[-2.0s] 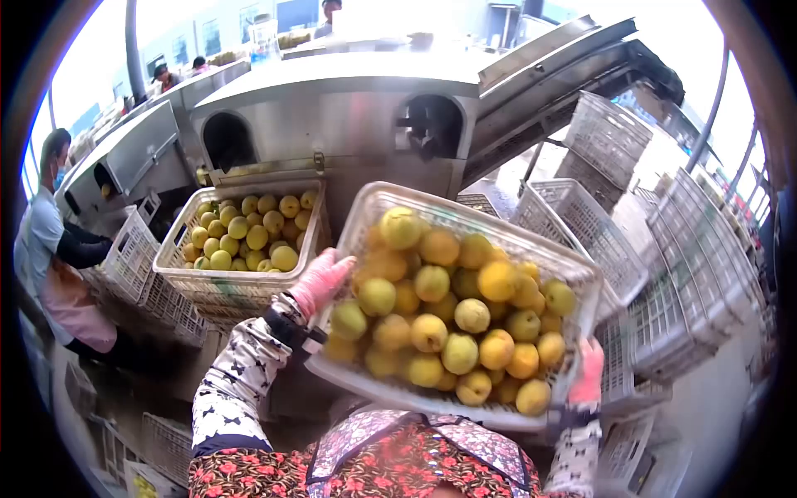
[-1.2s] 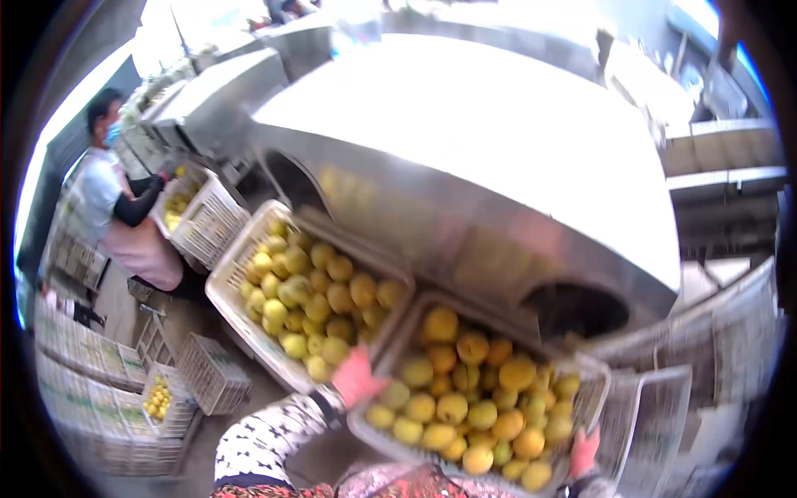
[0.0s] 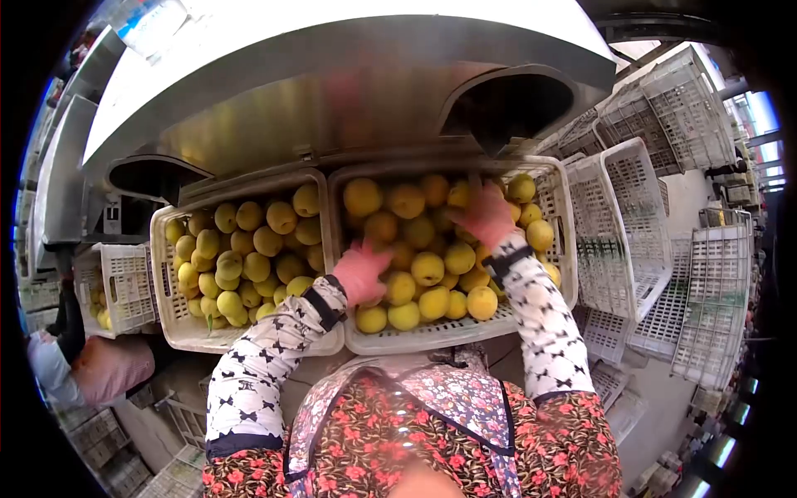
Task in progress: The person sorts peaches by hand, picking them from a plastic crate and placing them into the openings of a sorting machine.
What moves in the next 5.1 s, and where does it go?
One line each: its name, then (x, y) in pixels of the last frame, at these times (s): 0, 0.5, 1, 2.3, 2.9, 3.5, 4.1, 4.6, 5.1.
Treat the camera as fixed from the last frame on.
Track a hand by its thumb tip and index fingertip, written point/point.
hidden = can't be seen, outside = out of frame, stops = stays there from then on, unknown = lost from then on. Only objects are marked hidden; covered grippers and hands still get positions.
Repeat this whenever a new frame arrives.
golden yellow peach: (462, 195) (499, 268) (521, 292) hidden hidden hidden hidden hidden hidden
pale green peach: (411, 278) (442, 297) (477, 301) (430, 207) (486, 115) hidden hidden hidden hidden
round yellow peach: hidden hidden hidden hidden hidden (388, 240) (419, 193) (496, 137) hidden
golden peach: (406, 200) (406, 200) (406, 200) (406, 200) (406, 200) (409, 188) (495, 80) hidden hidden
large yellow peach: (362, 197) (362, 197) (362, 197) (362, 197) (362, 197) (362, 197) (362, 197) (362, 197) (384, 195)
left hand: (382, 291)/(390, 252) (450, 277)/(458, 261) (514, 284)/(506, 287) (427, 198)/(431, 188) (452, 228)/(447, 207) (388, 226)/(397, 224) (412, 189)/(422, 181) (400, 187)/(397, 173) (386, 205)/(378, 174)
right hand: (456, 213)/(476, 174) (500, 301)/(498, 239) (506, 316)/(532, 262) (464, 113)/(504, 93) (471, 128)/(500, 104) (405, 211)/(412, 167) (456, 152)/(491, 112) (472, 156)/(509, 116) (466, 149)/(485, 143)

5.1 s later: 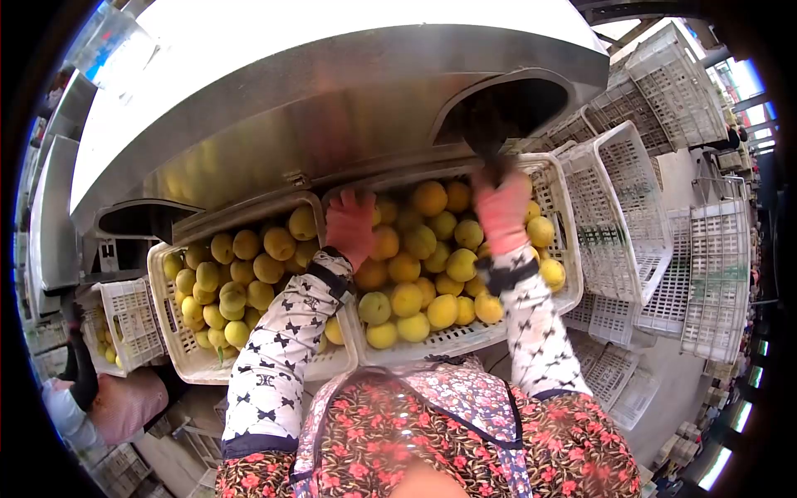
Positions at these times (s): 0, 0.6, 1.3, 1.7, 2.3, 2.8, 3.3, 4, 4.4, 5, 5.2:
large yellow peach: (382, 215) (415, 221) (437, 199) (492, 182) hidden hidden hidden hidden hidden hidden hidden
orange-yellow peach: (430, 198) (469, 215) (496, 91) hidden hidden hidden hidden hidden hidden hidden hidden
creased yellow-green peach: hidden hidden hidden hidden (467, 229) (474, 247) (490, 108) hidden hidden hidden hidden
orange-yellow peach: hidden hidden hidden hidden hidden (426, 241) (430, 199) hidden hidden hidden hidden
left hand: (381, 230)/(369, 196) (400, 219)/(422, 199) (423, 189)/(432, 179) (467, 150)/(492, 155) (427, 263)/(425, 228) (409, 223)/(436, 223) (400, 192)/(422, 179) (424, 305)/(419, 276) (426, 303)/(423, 289) (346, 329)/(368, 327) (364, 325)/(390, 327)
right hand: (469, 164)/(489, 156) (472, 246)/(481, 187) (468, 140)/(511, 90) (493, 209)/(503, 152) (467, 241)/(472, 214) (471, 279)/(484, 221) (466, 137)/(506, 106) (488, 135)/(517, 113) (429, 303)/(430, 285) (381, 262)/(376, 226) (385, 304)/(370, 263)

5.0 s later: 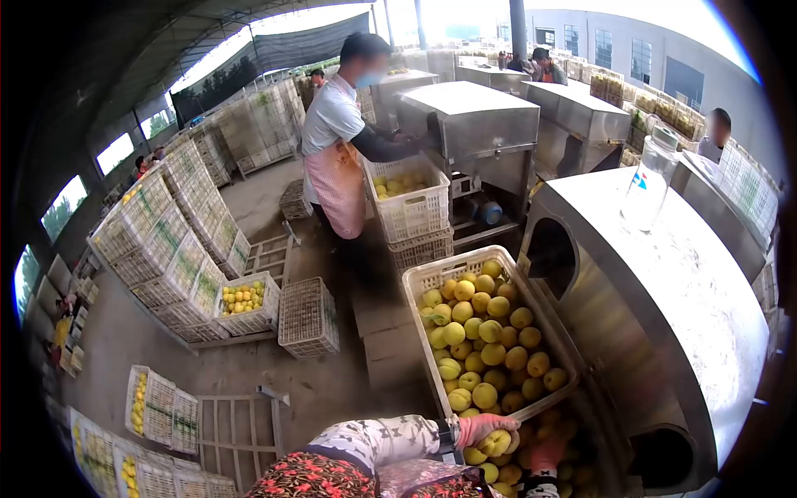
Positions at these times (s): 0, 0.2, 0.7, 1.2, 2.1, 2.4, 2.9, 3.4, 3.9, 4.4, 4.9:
creased yellow peach: (494, 442) (489, 449) (476, 429) (465, 442) (520, 426) (562, 442) (578, 449) (598, 455) (603, 451) (601, 449) (661, 448)
orange peach: hidden (524, 439) (502, 410) (491, 416) (547, 398) (591, 421) (602, 424) (623, 434) (635, 453) (666, 444) hidden
pale green peach: hidden hidden hidden (498, 441) (551, 427) (587, 450) (601, 451) (632, 471) hidden hidden hidden
pale yellow peach: hidden hidden hidden hidden (562, 449) (591, 477) hidden hidden hidden hidden hidden
left hand: (518, 419)/(518, 434) (516, 431)/(510, 450) (491, 399)/(507, 420) (478, 399)/(505, 423) (551, 372)/(563, 406) (590, 395)/(592, 436) (602, 402)/(603, 438) (623, 413)/(623, 447) (638, 429)/(623, 456) (616, 430)/(617, 442) (602, 446)/(603, 442)
right hand: (535, 435)/(561, 424) (530, 442)/(550, 425) (490, 452)/(519, 429) (506, 448)/(524, 430) (572, 447)/(591, 433) (589, 472)/(610, 476) (653, 444)/(672, 448) (628, 462)/(647, 466) (614, 463)/(650, 448) (649, 447)/(667, 450) (651, 442)/(671, 444)

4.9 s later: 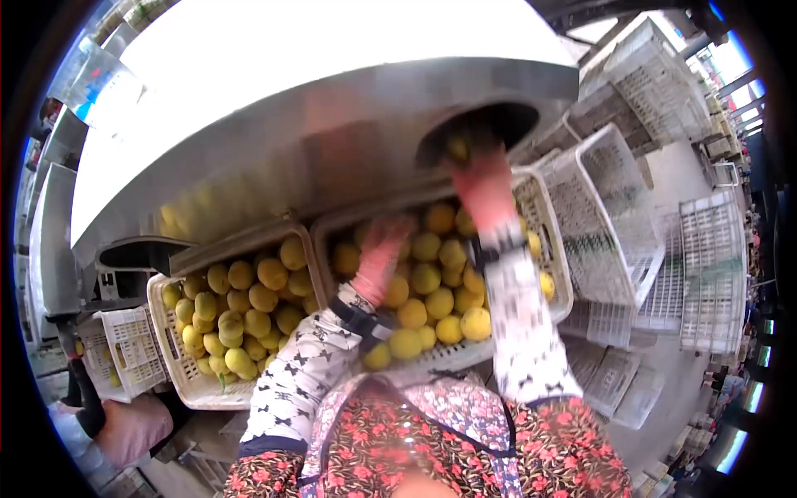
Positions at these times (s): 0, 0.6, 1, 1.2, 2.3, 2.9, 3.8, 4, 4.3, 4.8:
yellow-green peach: hidden (454, 249) (466, 158) (466, 121) hidden hidden hidden hidden hidden hidden
round yellow peach: hidden (402, 278) (420, 231) (409, 225) hidden hidden hidden hidden hidden hidden
dimpled yellow peach: hidden hidden hidden hidden (467, 219) (467, 171) hidden hidden hidden hidden
yellow-green peach: hidden hidden hidden hidden (425, 275) (419, 279) (445, 229) (455, 140) hidden hidden
left hand: (408, 231)/(405, 219) (405, 282)/(407, 262) (401, 235)/(421, 220) (387, 223)/(409, 210) (427, 285)/(419, 258) (419, 273)/(422, 264) (409, 236)/(426, 225) (430, 281)/(427, 263) (414, 360)/(425, 327) (434, 324)/(426, 301)
right hand: (443, 159)/(465, 129) (448, 268)/(454, 233) (455, 182)/(477, 147) (436, 170)/(462, 125) (468, 236)/(472, 198) (445, 189)/(486, 138) (432, 254)/(467, 196) (448, 167)/(469, 137) (472, 272)/(480, 235) (476, 286)/(486, 248)

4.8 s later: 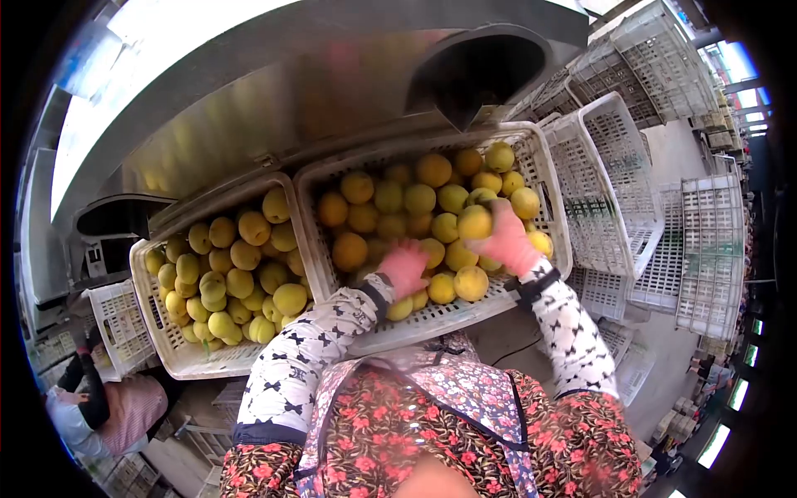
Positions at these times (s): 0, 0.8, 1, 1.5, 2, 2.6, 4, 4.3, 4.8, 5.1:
green peach: (482, 200) (482, 200) (478, 199) (494, 116) hidden hidden hidden hidden hidden hidden
golden peach: hidden (414, 231) (403, 210) (404, 155) (396, 164) (461, 88) hidden hidden hidden hidden
creased yellow peach: hidden (397, 272) (398, 251) (407, 214) (399, 216) (413, 194) hidden hidden hidden hidden
dimpled yellow peach: hidden hidden hidden hidden hidden hidden (463, 271) (460, 212) (470, 50) hidden
yellow-green peach: hidden hidden hidden hidden hidden hidden (403, 254) (405, 204) (400, 167) (453, 137)
left hand: (426, 282)/(418, 258) (419, 247)/(420, 238) (395, 208)/(418, 222) (388, 171)/(411, 169) (383, 169)/(405, 173) (391, 140)/(424, 155) (406, 244)/(417, 247) (373, 176)/(419, 184) (378, 163)/(395, 147) (405, 159)/(416, 142)
right hand: (472, 240)/(484, 200) (492, 145)/(515, 123) (474, 213)/(482, 181) (462, 141)/(510, 105) (443, 89)/(485, 61) (437, 107)/(483, 80) (461, 290)/(466, 256) (439, 252)/(466, 181) (433, 99)/(486, 66) (425, 145)/(481, 106)

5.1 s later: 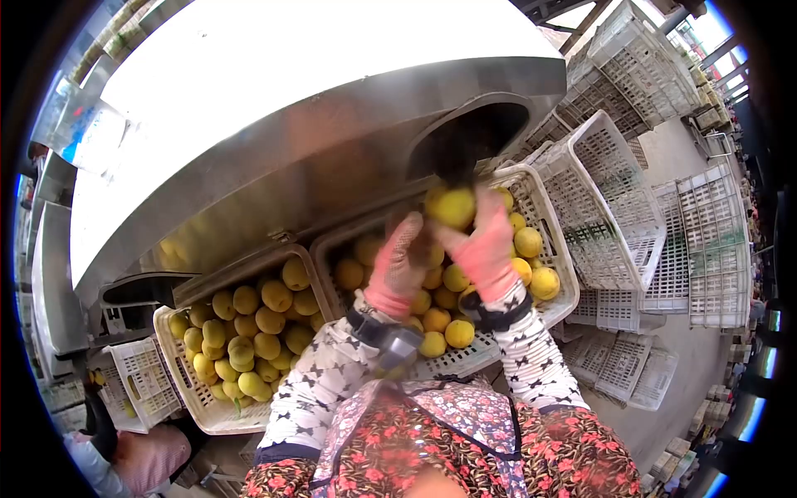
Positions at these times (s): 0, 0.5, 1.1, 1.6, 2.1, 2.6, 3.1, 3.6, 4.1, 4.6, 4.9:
blemished yellow-green peach: hidden hidden hidden (459, 248) (484, 241) (459, 169) hidden hidden hidden hidden hidden
yellow-green peach: hidden hidden hidden hidden hidden hidden hidden (406, 243) (458, 181) hidden hidden
blemished yellow peach: hidden hidden hidden hidden hidden hidden hidden (398, 288) (426, 279) (435, 248) (448, 238)
left hand: (410, 230)/(417, 211) (372, 277)/(362, 264) (421, 239)/(429, 229) (402, 277)/(397, 242) (401, 275)/(404, 243) (398, 279)/(402, 252) (400, 275)/(407, 246) (401, 241)/(409, 239) (404, 226)/(432, 227) (413, 218)/(436, 216) (424, 223)/(447, 223)
right hand: (426, 218)/(472, 171) (428, 265)/(429, 239) (439, 231)/(475, 184) (456, 259)/(471, 235) (507, 246)/(479, 227) (441, 181)/(478, 138) (423, 236)/(455, 214) (454, 189)/(481, 145) (439, 200)/(467, 162) (434, 273)/(442, 211) (437, 263)/(462, 205)

